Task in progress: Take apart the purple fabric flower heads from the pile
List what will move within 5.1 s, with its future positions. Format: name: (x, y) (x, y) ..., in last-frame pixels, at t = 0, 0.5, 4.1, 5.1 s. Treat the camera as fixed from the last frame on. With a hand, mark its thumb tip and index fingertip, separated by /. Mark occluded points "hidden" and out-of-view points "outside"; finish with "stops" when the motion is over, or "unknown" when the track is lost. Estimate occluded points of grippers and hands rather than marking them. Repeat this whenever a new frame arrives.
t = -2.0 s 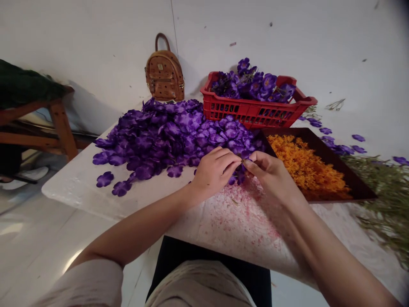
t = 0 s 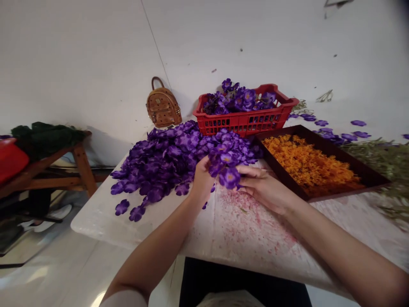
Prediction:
left hand: (229, 160)/(223, 160) (216, 155)/(214, 154) (218, 167)/(217, 167) (210, 166)/(212, 166)
right hand: (233, 182)/(233, 179) (239, 174)/(239, 172) (274, 166)/(258, 166) (226, 170)/(224, 172)

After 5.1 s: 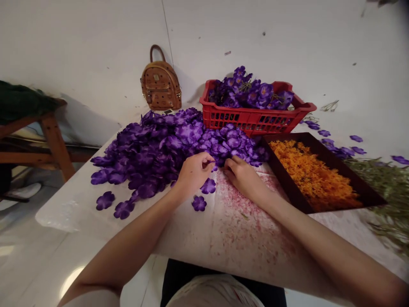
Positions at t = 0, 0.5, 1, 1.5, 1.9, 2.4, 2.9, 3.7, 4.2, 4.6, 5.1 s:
small purple fabric flower head: (212, 165) (218, 165) (241, 171) (236, 175) (237, 177) (236, 171) (242, 177) (239, 173) (241, 173) (244, 171) (245, 174)
left hand: (212, 165)/(214, 165) (216, 164)/(220, 161) (242, 163)/(244, 168) (242, 168)/(240, 173) (243, 168)/(242, 175) (237, 166)/(238, 167) (245, 173)/(243, 174) (236, 170)/(240, 169) (236, 172)/(239, 163) (238, 166)/(239, 162) (241, 173)/(240, 175)
right hand: (228, 170)/(225, 172) (249, 171)/(244, 172) (249, 167)/(243, 168) (244, 173)/(240, 175) (247, 173)/(245, 176) (254, 168)/(257, 176) (249, 172)/(251, 176) (251, 172)/(249, 181) (244, 173)/(249, 183) (246, 172)/(251, 183) (247, 173)/(251, 178)

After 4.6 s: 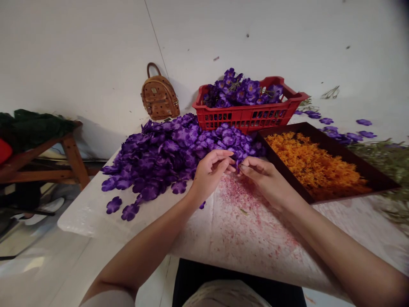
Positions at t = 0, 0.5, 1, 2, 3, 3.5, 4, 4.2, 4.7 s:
small purple fabric flower head: (237, 165) (238, 168) (220, 159) (228, 166) (276, 189) (219, 176) (227, 166) (226, 166) (235, 164)
green plastic stem: hidden hidden hidden (366, 218) (273, 192) (242, 184) (225, 185) stops
left hand: (231, 161)/(232, 157) (235, 168)/(235, 170) (225, 158)/(219, 167) (230, 168)/(227, 172) (273, 190)/(272, 192) (217, 175)/(217, 177) (228, 167)/(225, 171) (226, 169)/(225, 173) (208, 183)/(208, 181)
right hand: (239, 167)/(246, 177) (238, 166)/(245, 172) (358, 172)/(358, 172) (384, 210)/(371, 206) (364, 223)/(355, 222) (267, 184)/(258, 181) (224, 175)/(227, 165) (225, 172)/(227, 170) (238, 168)/(241, 174)

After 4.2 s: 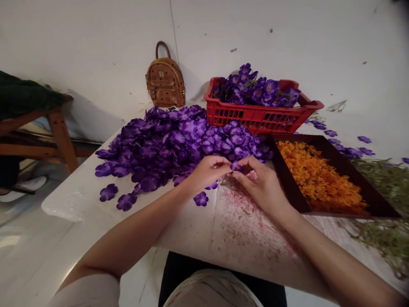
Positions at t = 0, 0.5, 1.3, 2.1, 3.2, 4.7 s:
small purple fabric flower head: (235, 166) (245, 166) (239, 173) (247, 169) stops
green plastic stem: (229, 184) (229, 184) (229, 184) (229, 184) (229, 184) (245, 173)
left hand: (235, 170)/(233, 173) (213, 182)/(213, 179) (236, 170)/(232, 170) (243, 170)/(243, 169) (246, 170)/(238, 175) (238, 169)/(240, 172)
right hand: (233, 173)/(235, 171) (247, 170)/(249, 176) (248, 172)/(252, 179) (252, 168)/(257, 178) (240, 179)/(246, 173) (253, 169)/(256, 178)

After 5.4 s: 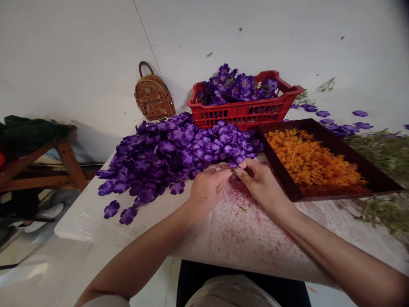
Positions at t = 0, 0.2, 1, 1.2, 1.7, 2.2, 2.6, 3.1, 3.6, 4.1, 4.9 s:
small purple fabric flower head: (234, 169) (232, 172) (225, 189) stops
green plastic stem: (231, 174) (228, 178) (218, 201) stops
small purple fabric flower head: hidden hidden (212, 159) (225, 166) (223, 166) (217, 164) (230, 171) (230, 171) (224, 169) (228, 174) (230, 173)
small orange flower center: hidden hidden hidden hidden hidden hidden (236, 168) (233, 170) (228, 167) (231, 172) (233, 168)
left hand: (229, 176)/(232, 182) (228, 176)/(227, 186) (211, 156)/(212, 160) (221, 163)/(222, 166) (220, 165)/(219, 166) (218, 167)/(217, 163) (233, 172)/(234, 170) (231, 172)/(231, 175) (226, 162)/(226, 167) (230, 167)/(228, 174) (233, 166)/(234, 172)
right hand: (235, 168)/(239, 176) (232, 171)/(238, 179) (229, 172)/(226, 165) (225, 169)/(231, 173) (257, 170)/(251, 172) (240, 182)/(234, 179) (240, 170)/(234, 170) (236, 174)/(236, 177) (243, 169)/(242, 171) (232, 174)/(241, 182) (238, 168)/(236, 175)

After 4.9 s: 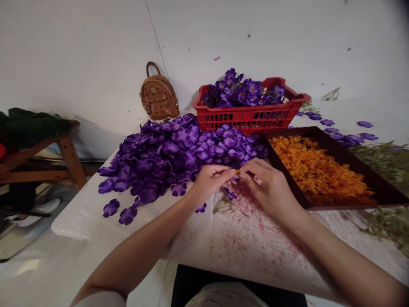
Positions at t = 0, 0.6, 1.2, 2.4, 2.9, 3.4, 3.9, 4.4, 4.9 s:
left hand: (238, 171)/(238, 177) (236, 173)/(240, 172) (237, 175)/(241, 177) (236, 171)/(238, 180) (233, 174)/(234, 165) (233, 172)/(228, 173) (234, 170)/(231, 172) (239, 174)/(236, 174) (234, 175)/(237, 174)

